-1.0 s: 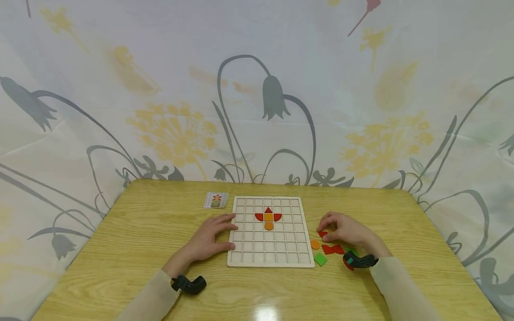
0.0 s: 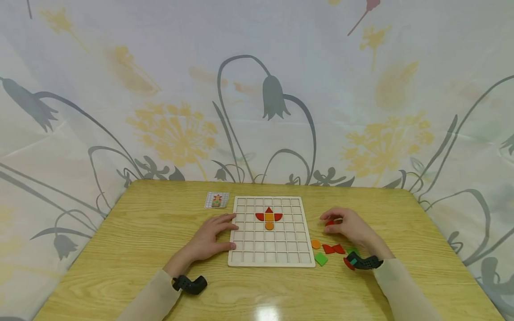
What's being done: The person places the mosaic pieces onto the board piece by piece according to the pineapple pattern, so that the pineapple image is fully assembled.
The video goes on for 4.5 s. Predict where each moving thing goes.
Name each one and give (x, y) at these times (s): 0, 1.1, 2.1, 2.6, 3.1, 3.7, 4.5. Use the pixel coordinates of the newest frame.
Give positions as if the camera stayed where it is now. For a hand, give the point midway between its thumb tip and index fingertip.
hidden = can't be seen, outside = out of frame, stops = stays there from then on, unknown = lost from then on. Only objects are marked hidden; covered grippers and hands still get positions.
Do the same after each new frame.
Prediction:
red quarter-circle mosaic piece: (330, 223) (281, 227) (279, 227) (279, 226) (276, 233) (280, 228) (280, 226)
right hand: (323, 223) (285, 225) (280, 225) (280, 224) (277, 228) (279, 229) (283, 223)

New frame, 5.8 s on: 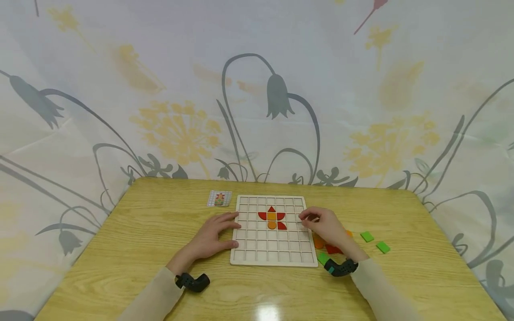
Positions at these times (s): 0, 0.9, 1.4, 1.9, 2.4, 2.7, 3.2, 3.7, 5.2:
red quarter-circle mosaic piece: hidden (339, 249) (342, 247) (347, 240) (324, 236) (297, 233) (270, 227) (263, 226) (262, 226)
right hand: (302, 220) (339, 247) (340, 248) (340, 241) (316, 236) (299, 232) (274, 226) (266, 226) (267, 224)

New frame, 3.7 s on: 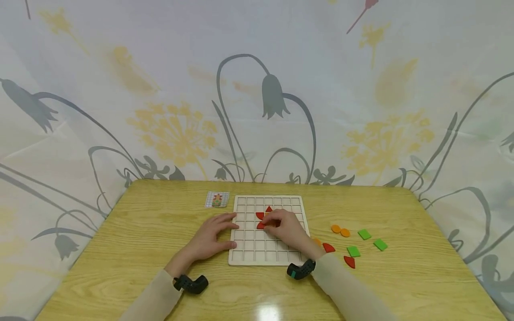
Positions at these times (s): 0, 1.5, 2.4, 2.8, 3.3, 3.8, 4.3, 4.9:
green square mosaic piece: (365, 235) (365, 235) (365, 235) (365, 235) (363, 234) (362, 234) (363, 231) (343, 227)
right hand: (264, 226) (265, 224) (325, 215) (357, 225) (364, 232) (362, 231) (360, 229) (341, 226)

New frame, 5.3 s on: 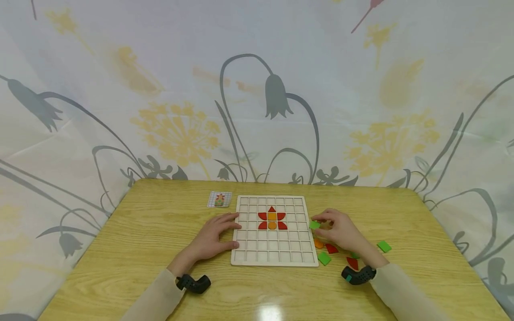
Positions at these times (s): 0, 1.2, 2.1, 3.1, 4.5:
green square mosaic piece: (315, 225) (274, 234) stops
right hand: (314, 225) (275, 234) (275, 238) (330, 222) (352, 228)

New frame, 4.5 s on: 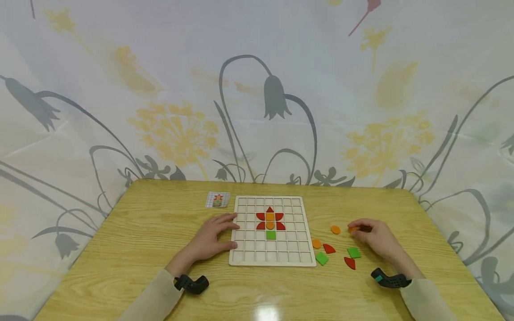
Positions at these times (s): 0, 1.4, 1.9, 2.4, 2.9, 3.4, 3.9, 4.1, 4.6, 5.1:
orange round mosaic piece: (353, 230) (300, 234) (283, 236) stops
right hand: (350, 228) (300, 233) (285, 237) (283, 237) (284, 236) (303, 227) (335, 224) (338, 226) stops

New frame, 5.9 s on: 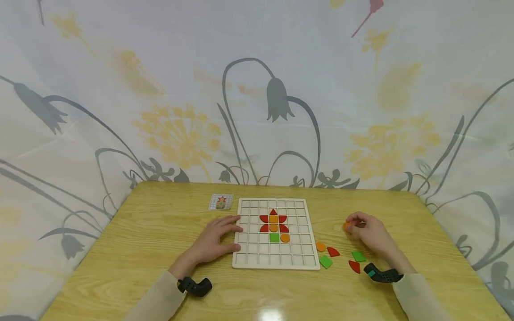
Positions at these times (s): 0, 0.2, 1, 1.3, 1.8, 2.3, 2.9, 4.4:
orange round mosaic piece: (347, 226) (347, 227) (321, 229) (299, 232) (273, 239) (266, 237) stops
right hand: (344, 224) (346, 223) (321, 229) (300, 233) (275, 239) (268, 238) (266, 238) (319, 229)

